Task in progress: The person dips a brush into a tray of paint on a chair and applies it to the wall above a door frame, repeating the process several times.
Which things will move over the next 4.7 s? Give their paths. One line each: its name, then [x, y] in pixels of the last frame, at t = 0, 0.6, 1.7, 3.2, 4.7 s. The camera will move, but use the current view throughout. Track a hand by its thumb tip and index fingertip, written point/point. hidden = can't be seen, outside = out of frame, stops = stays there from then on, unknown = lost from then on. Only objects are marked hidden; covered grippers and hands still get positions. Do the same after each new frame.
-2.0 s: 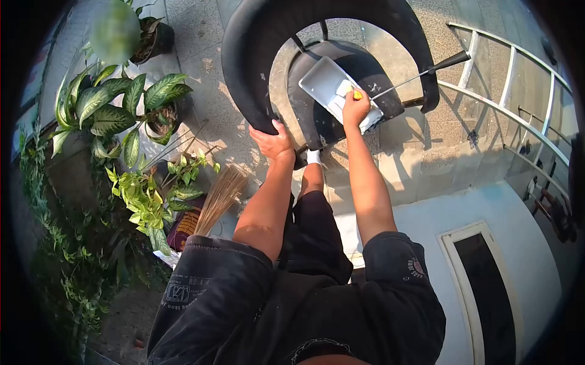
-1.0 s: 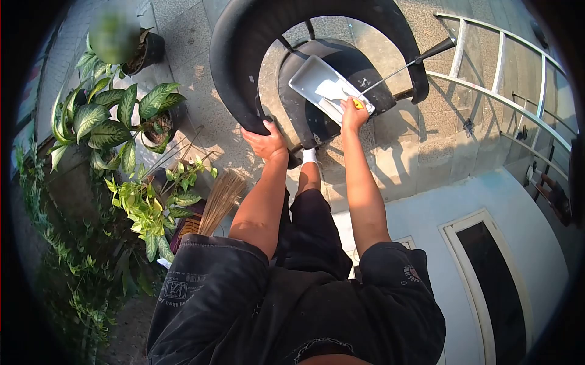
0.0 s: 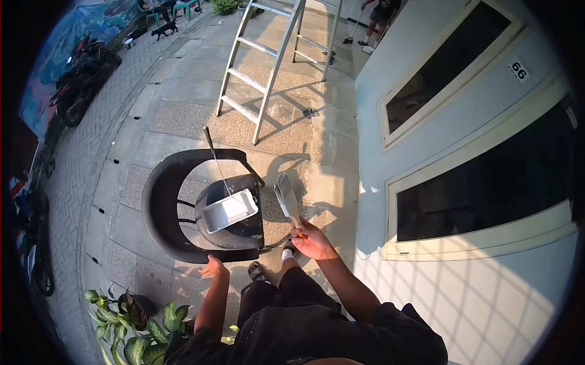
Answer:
paintbrush with yellow-tipped handle: [290, 204] [449, 256] hidden hidden hidden
left hand: [210, 254]/[198, 271] [334, 239]/[335, 235] [461, 264]/[464, 262] [460, 223]/[463, 223] [454, 239]/[457, 237]
right hand: [302, 228]/[294, 216] [437, 277]/[444, 268] unknown

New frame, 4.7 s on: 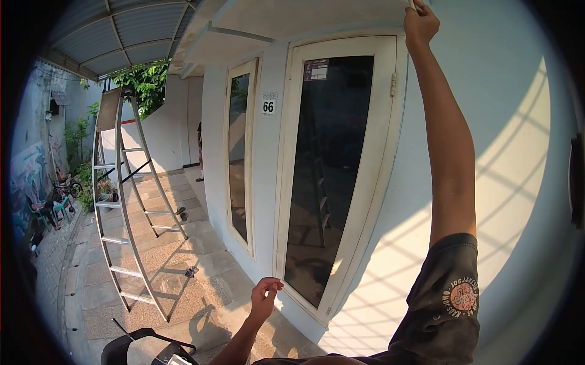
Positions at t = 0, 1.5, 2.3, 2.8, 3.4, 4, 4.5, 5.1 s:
paintbrush with yellow-tipped handle: [411, 5] [311, 335] [218, 343] [174, 345] outside outside stops
left hand: [276, 285]/[278, 281] [282, 349]/[284, 344] outside/[172, 362] outside outside stops
right hand: [411, 9]/outside [315, 343]/[316, 342] [229, 346]/[229, 342] [175, 335]/[176, 335] outside outside outside outside

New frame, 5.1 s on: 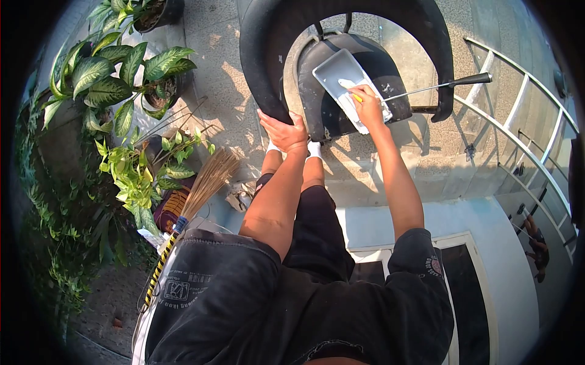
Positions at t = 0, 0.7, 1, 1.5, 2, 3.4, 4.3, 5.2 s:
paintbrush with yellow-tipped handle: [351, 89] [358, 105] [382, 108] [360, 147] [365, 223] outside hidden hidden
left hand: [291, 111]/[256, 110] [290, 111]/[257, 110] [291, 111]/[257, 110] [290, 110]/[258, 109] [262, 155]/[271, 144] [306, 350]/[311, 350] [320, 359]/[324, 361] [326, 361]/[329, 362]
right hand: [352, 96]/[349, 89] [367, 111]/[359, 104] [392, 118]/[392, 111] [366, 178]/[369, 168] [337, 246]/[348, 227] outside unknown

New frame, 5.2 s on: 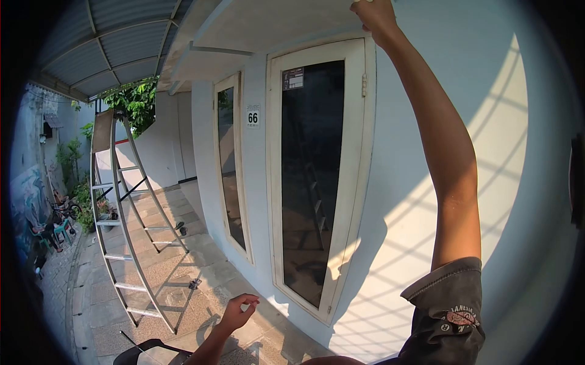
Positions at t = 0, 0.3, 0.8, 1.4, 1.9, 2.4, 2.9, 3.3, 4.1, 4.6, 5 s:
left hand: [255, 305]/[256, 299] [255, 299]/[256, 294] [246, 295]/[248, 291] [239, 293]/[241, 289] [241, 294]/[244, 290] unknown
right hand: [357, 5]/outside outside outside outside outside outside outside outside outside outside outside

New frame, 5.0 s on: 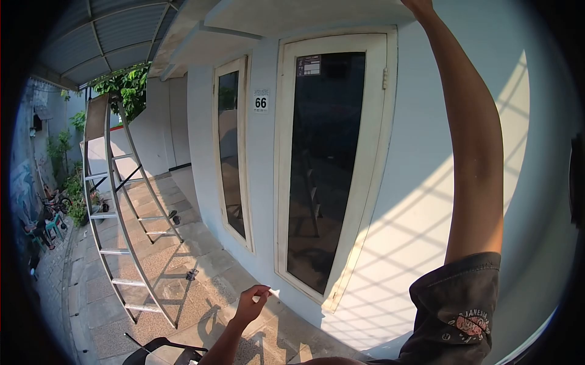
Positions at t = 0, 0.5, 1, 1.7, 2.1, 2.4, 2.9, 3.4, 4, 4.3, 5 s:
paintbrush with yellow-tipped handle: outside [454, 5] [392, 31] [295, 291] [256, 303] [226, 314] [188, 345] [161, 355] outside outside outside
left hand: [267, 293]/[269, 289] [271, 301]/[273, 297] [283, 305]/[284, 301] [292, 353]/[288, 348] [268, 360]/[264, 355] outside outside outside outside stops
right hand: outside [456, 11]/[456, 2] [402, 46]/[400, 36] [308, 298]/[304, 293] [272, 309]/[271, 306] [243, 318]/[241, 316] [200, 344]/[197, 342] [164, 348]/[160, 347] outside outside outside

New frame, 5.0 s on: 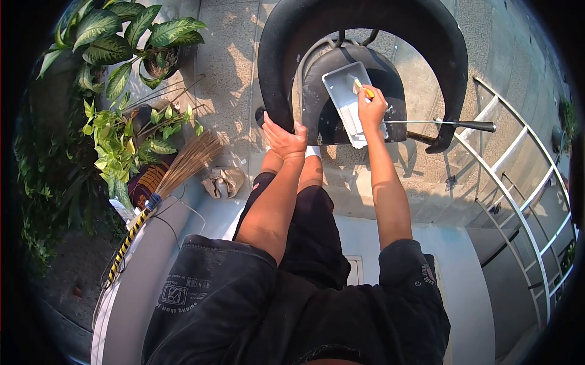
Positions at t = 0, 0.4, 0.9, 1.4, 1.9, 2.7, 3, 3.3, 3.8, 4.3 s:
paintbrush with yellow-tipped handle: [360, 88] [372, 102] [371, 104] [362, 96] [371, 111] [380, 126] [391, 143] [395, 229] [357, 334] outside
left hand: [297, 120]/[264, 111] [296, 121]/[264, 112] [296, 120]/[264, 112] [296, 120]/[265, 113] [294, 121]/[264, 113] [294, 121]/[264, 113] [293, 119]/[265, 113] [295, 117]/[265, 109] [301, 129]/[303, 119] [338, 327]/[339, 322]
right hand: [361, 89]/[364, 86] [376, 102]/[381, 105] [374, 106]/[379, 108] [362, 95]/[368, 98] [374, 110]/[376, 115] [387, 130]/[388, 129] [391, 172]/[394, 159] [377, 249]/[387, 232] [334, 337]/[346, 333] [299, 364]/outside

